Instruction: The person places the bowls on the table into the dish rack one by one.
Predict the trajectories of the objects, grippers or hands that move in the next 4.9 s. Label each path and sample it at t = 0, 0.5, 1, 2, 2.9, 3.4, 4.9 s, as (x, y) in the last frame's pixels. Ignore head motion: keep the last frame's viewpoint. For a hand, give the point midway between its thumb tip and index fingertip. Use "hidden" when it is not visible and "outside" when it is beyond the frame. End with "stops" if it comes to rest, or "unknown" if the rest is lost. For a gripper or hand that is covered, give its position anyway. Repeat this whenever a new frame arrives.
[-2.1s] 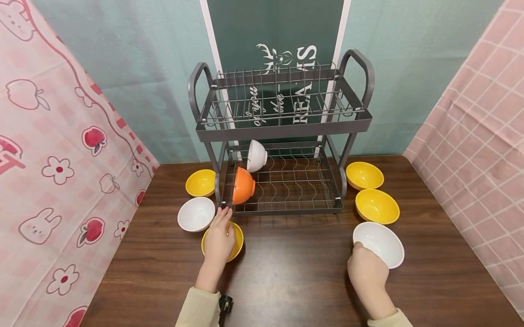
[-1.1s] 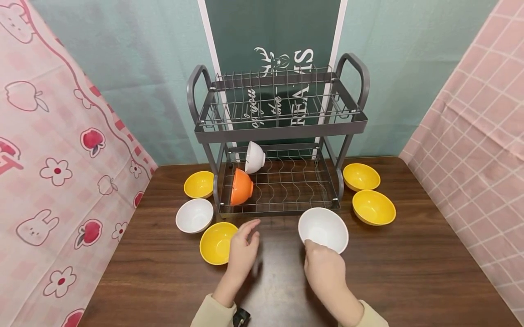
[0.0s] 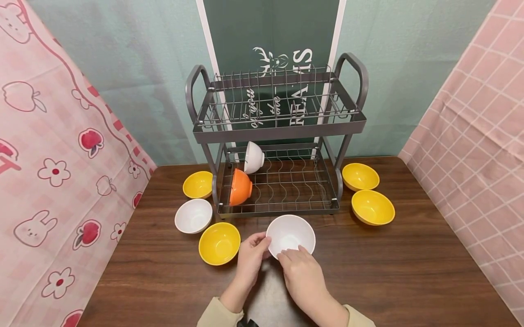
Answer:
white bowl: (291, 237) (283, 233) (281, 234) (277, 230) (272, 217) (273, 202) (260, 189)
left hand: (276, 238) (272, 237) (270, 236) (268, 231) (263, 221) (241, 212) (241, 218)
right hand: (286, 263) (284, 247) (294, 242) (288, 237) (280, 225) (279, 208) (261, 194)

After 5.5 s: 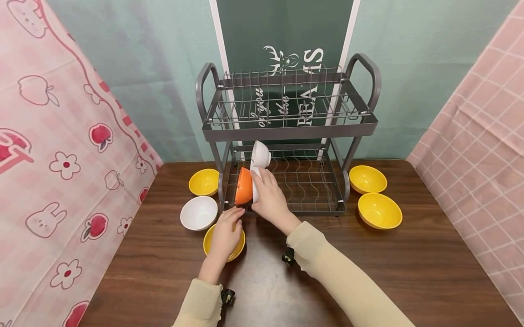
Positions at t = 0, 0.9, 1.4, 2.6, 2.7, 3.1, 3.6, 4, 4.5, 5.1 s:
yellow bowl: (224, 242) (224, 242) (224, 242) (224, 242) (224, 242) (224, 242) (225, 241) (225, 241) (229, 242) (241, 241)
left hand: (246, 216) (247, 216) (247, 216) (249, 218) (250, 219) (251, 228) (246, 247) (247, 258) (251, 258) (260, 260)
right hand: (258, 189) (257, 188) (257, 191) (290, 205) (291, 208) (293, 213) stops

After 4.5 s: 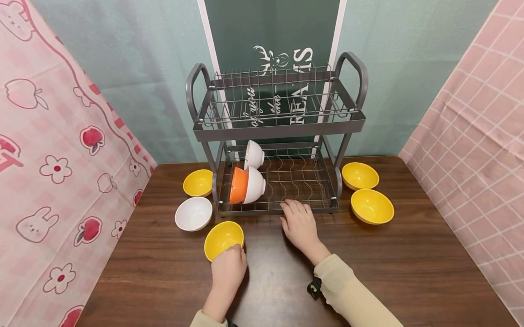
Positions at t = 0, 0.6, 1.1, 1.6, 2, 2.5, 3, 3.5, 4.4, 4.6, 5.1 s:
yellow bowl: (224, 242) (235, 240) (244, 235) (249, 230) (251, 229) (254, 229) (255, 225) (257, 219) (276, 192) (280, 188) (280, 185)
left hand: (245, 257) (254, 259) (262, 257) (270, 251) (272, 250) (274, 250) (275, 247) (271, 240) (245, 220) stops
right hand: (286, 212) (287, 213) (281, 213) (272, 217) (267, 223) (268, 224) (268, 221) (271, 213) (293, 186) (295, 182) (288, 181)

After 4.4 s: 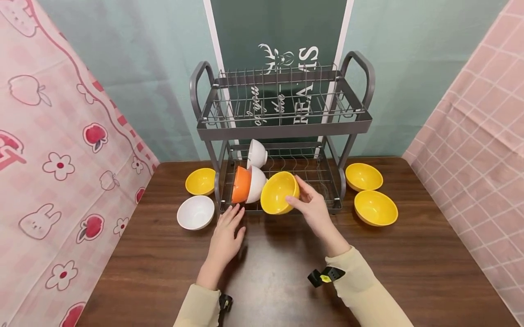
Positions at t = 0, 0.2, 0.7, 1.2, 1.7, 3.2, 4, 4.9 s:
yellow bowl: (280, 193) (284, 188) (283, 185) (280, 185) (274, 183) stops
right hand: (297, 187) (299, 183) (292, 181) (284, 182) (276, 180) (271, 181) (277, 178) (323, 173)

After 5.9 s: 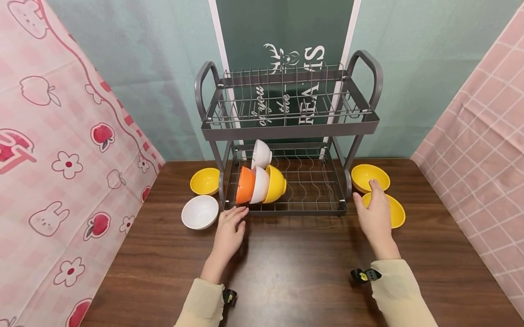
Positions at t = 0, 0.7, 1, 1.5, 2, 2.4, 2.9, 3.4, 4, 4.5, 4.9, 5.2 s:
yellow bowl: (383, 211) (383, 211) (383, 211) (382, 210) (382, 210) (383, 209) (387, 204) (388, 195) (379, 188) (366, 187) (345, 188) (330, 191)
right hand: (371, 187) (373, 200) (372, 208) (370, 213) (371, 217) (374, 217) (376, 211) (376, 203) (367, 200) (354, 199) (334, 202) (320, 206)

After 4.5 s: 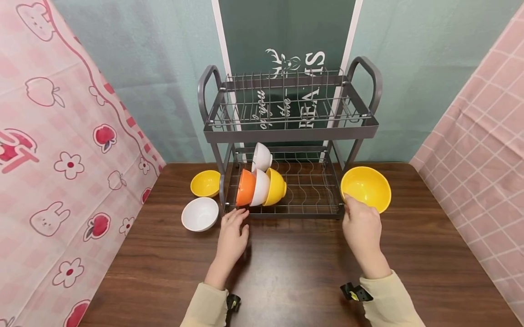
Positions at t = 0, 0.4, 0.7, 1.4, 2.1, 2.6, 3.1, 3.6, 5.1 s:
yellow bowl: (366, 190) (345, 191) (330, 193) (292, 211) (288, 213) (279, 213) (278, 216) (277, 217) (291, 199)
left hand: (251, 220) (257, 221) (263, 221) (277, 221) (274, 222) (267, 219) (267, 222) (267, 223) (267, 216)
right hand: (354, 202) (334, 204) (320, 208) (287, 230) (282, 235) (283, 229) (290, 224) (289, 222) (299, 203)

